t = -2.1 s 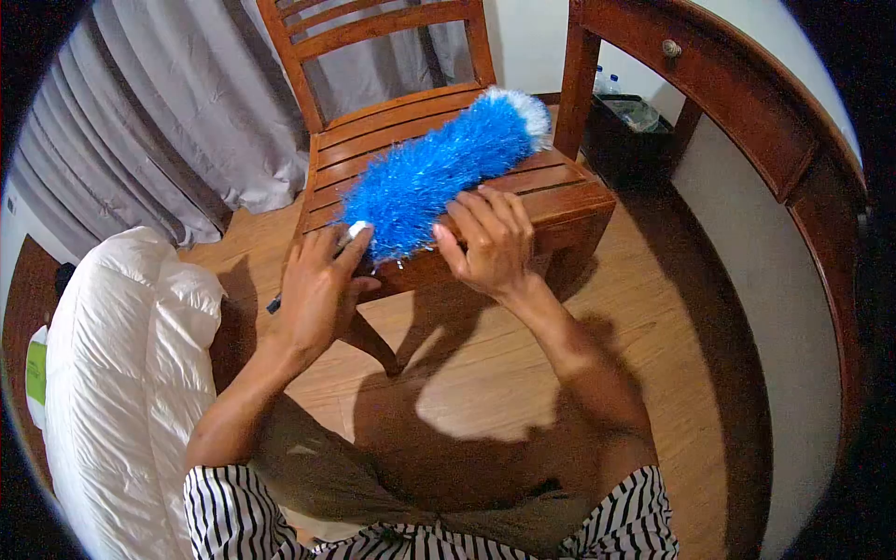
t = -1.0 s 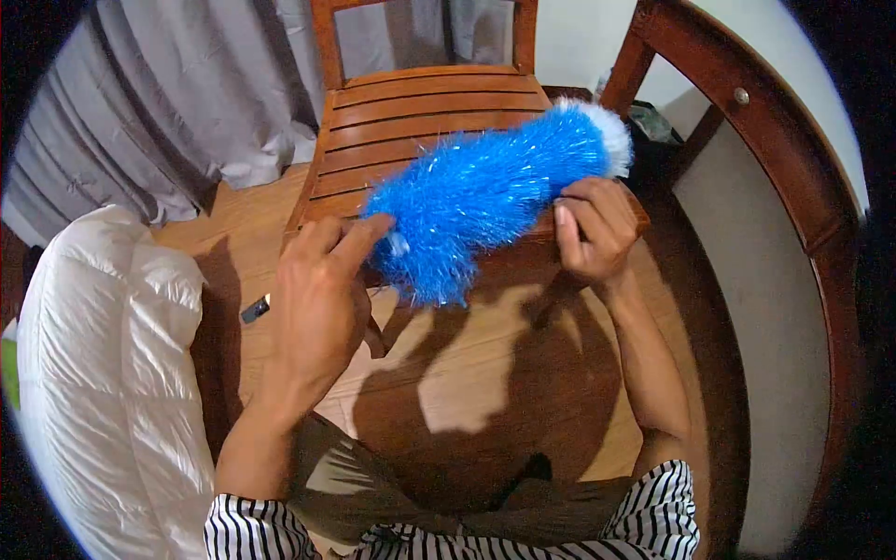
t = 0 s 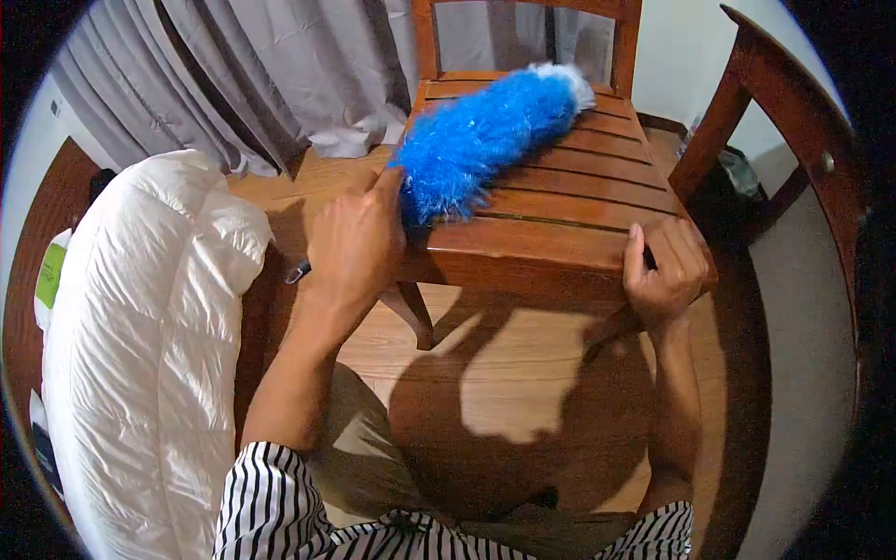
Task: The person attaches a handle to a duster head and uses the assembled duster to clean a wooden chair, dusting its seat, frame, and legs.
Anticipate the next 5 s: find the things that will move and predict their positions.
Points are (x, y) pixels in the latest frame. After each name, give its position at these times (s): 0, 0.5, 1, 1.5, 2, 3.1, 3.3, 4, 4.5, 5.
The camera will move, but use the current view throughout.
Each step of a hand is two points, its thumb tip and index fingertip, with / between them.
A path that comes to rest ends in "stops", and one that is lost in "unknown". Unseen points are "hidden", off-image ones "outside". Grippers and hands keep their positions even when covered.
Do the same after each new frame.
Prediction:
blue and white fluffy duster: (476, 140) (559, 182) (567, 162) (576, 171) (608, 177) (669, 180) (657, 173) (591, 167) (569, 163) (514, 142)
slatted wooden chair: (539, 175) (534, 204) (551, 196) stops
left hand: (384, 210)/(394, 180) (428, 242)/(458, 200) (440, 240)/(454, 207) (444, 240)/(464, 201) (571, 242)/(552, 202) (599, 255)/(585, 208) (585, 246)/(570, 199) (486, 215)/(463, 168) (424, 233)/(413, 188) (347, 206)/(352, 169)
right hand: (638, 224)/(649, 241) (628, 221)/(642, 235) (630, 229)/(643, 234) (626, 232)/(638, 231) (687, 469)/(699, 466) outside outside (619, 459)/(631, 447) (626, 416)/(636, 402) (619, 452)/(628, 443)

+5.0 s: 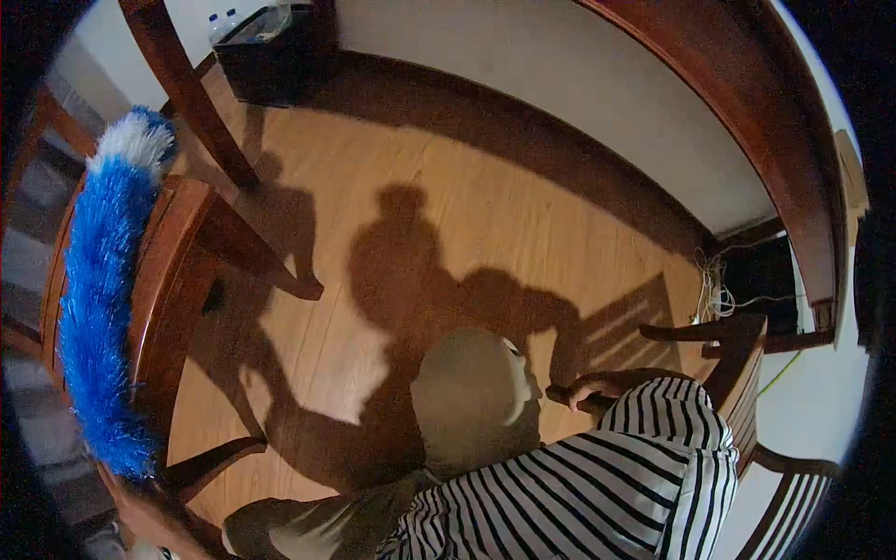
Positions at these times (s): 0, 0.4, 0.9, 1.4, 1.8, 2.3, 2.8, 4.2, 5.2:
blue and white fluffy duster: (95, 301) (102, 311) (106, 301) (101, 316) (85, 343) (75, 416) (40, 381) (53, 364) (70, 327)
slatted wooden chair: (739, 406) (760, 340) hidden hidden hidden hidden hidden hidden hidden
left hand: (120, 479)/(96, 461) (132, 479)/(102, 460) (135, 479)/(96, 454) (139, 470)/(99, 448) (135, 498)/(98, 466) (124, 522)/(94, 493) (64, 462)/(46, 430) (71, 455)/(53, 421) (67, 450)/(67, 434)
right hand: (419, 297)/(418, 280) (442, 280)/(443, 267) (447, 269)/(451, 258) (465, 279)/(468, 268) (349, 246)/(359, 209) (168, 396)/(107, 316) (113, 330)/(108, 275) (113, 406)/(93, 337) (132, 423)/(100, 333)

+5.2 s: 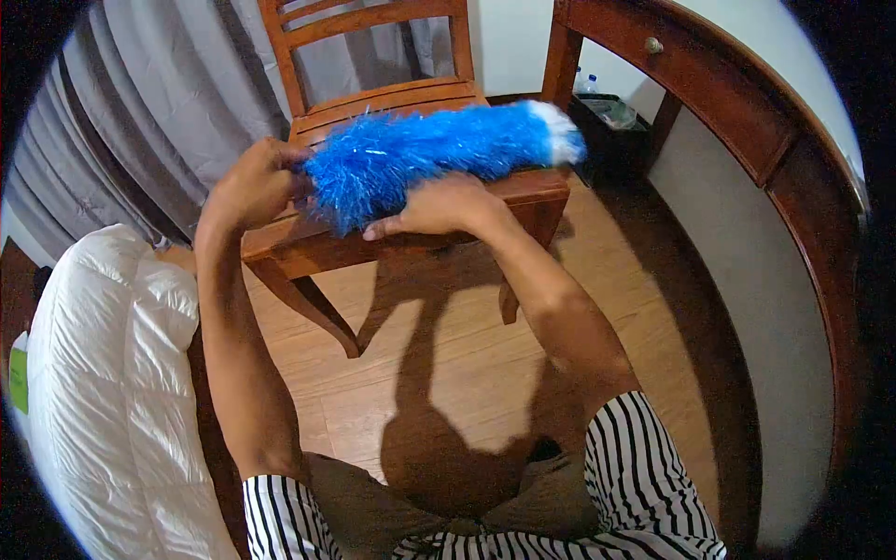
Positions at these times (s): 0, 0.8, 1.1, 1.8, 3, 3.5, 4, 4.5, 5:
blue and white fluffy duster: (413, 154) (393, 152) (378, 149) (341, 146) (414, 142) (273, 156) (248, 146) (299, 188) (260, 162)
left hand: (304, 181)/(313, 178) (295, 185)/(293, 196) (282, 189)/(277, 198) (256, 197)/(270, 168) (365, 196)/(372, 173) (255, 197)/(246, 175) (241, 216)/(233, 179) (245, 258)/(270, 217) (195, 148)/(206, 166)
right hand: (370, 241)/(400, 179) (378, 257)/(400, 234) (383, 262)/(386, 219) (421, 243)/(430, 168) (399, 243)/(409, 176) (412, 244)/(419, 165) (416, 244)/(420, 165) stops

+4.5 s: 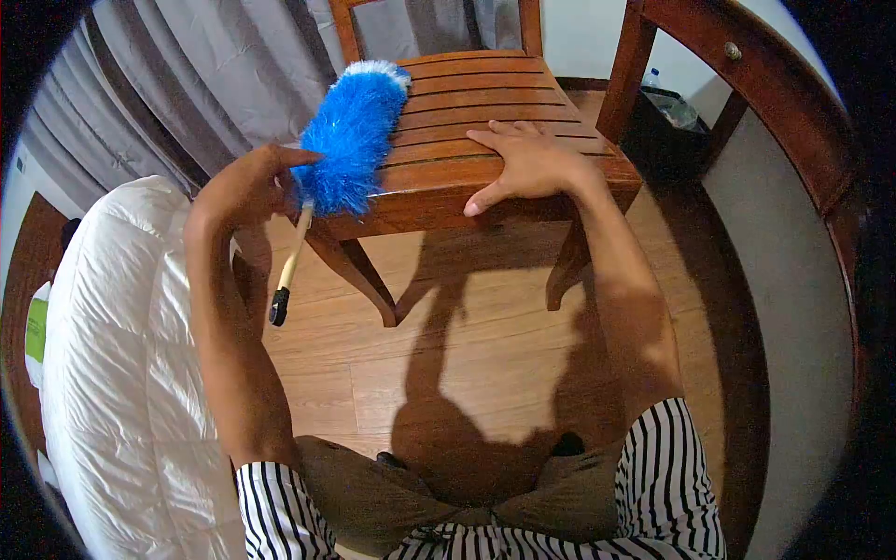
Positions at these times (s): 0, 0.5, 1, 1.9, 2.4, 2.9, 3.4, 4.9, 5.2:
blue and white fluffy duster: (350, 140) (309, 107) (220, 160) (332, 101) (269, 120) (305, 112) (420, 85) (434, 69) (493, 85)
left hand: (284, 209)/(316, 169) (236, 86)/(248, 108) (101, 136)/(111, 111) (281, 78)/(281, 85) (212, 68)/(213, 91) (196, 46)/(211, 34) (461, 164)/(446, 132) (427, 60)/(424, 74) (437, 46)/(449, 79)

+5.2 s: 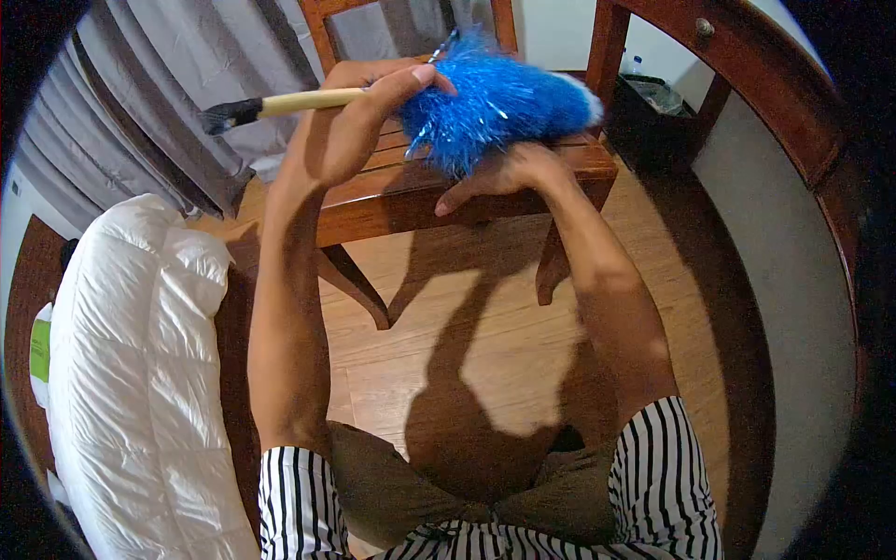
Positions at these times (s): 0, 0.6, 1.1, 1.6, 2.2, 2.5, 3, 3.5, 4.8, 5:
blue and white fluffy duster: (483, 106) (323, 117) (290, 205) (349, 209) (442, 219) (443, 213) (521, 190) (462, 196) (528, 182) (569, 199)
left hand: (430, 71)/(441, 99) (307, 61)/(269, 84) (265, 78)/(255, 119) (352, 79)/(323, 123) (416, 126)/(410, 106) (423, 135)/(409, 112) (423, 156)/(408, 152) (420, 170)/(409, 170) (431, 158)/(421, 160) (433, 154)/(419, 158)
right hand: (439, 214)/(432, 152) (450, 216)/(447, 133) (458, 213)/(445, 140) (411, 238)/(401, 192) (409, 164)/(400, 133) (448, 152)/(438, 135) (518, 118)/(494, 99) (470, 139)/(441, 103) (537, 81)/(525, 74) (548, 107)/(544, 98)

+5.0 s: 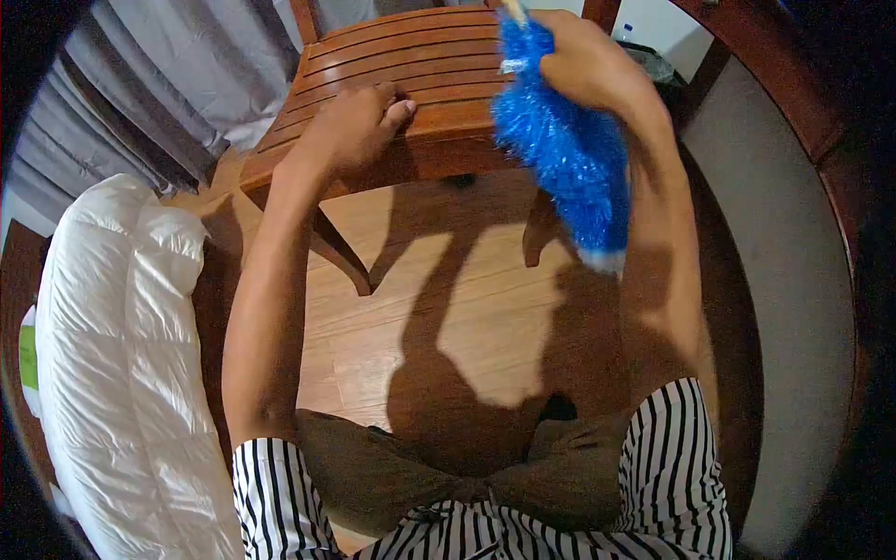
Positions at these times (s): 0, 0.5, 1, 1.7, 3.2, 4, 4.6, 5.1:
blue and white fluffy duster: (563, 147) (631, 78) (655, 75) outside (277, 75) (352, 59) (328, 38) (469, 37)
slatted wooden chair: (427, 81) (427, 81) (427, 81) (427, 81) (427, 81) (427, 81) (387, 48) (384, 61)
left hand: (410, 100)/(396, 108) (408, 101)/(392, 103) (410, 99)/(393, 104) (415, 59)/(397, 57) (256, 111)/(256, 104) (299, 118)/(307, 86) (339, 94)/(329, 68) (414, 76)/(413, 74)
right hand: (539, 48)/(534, 41) (671, 50)/(652, 30) (707, 45)/(692, 22) outside (389, 167)/(393, 77) (390, 173)/(388, 81) (381, 172)/(388, 80) (451, 158)/(467, 81)

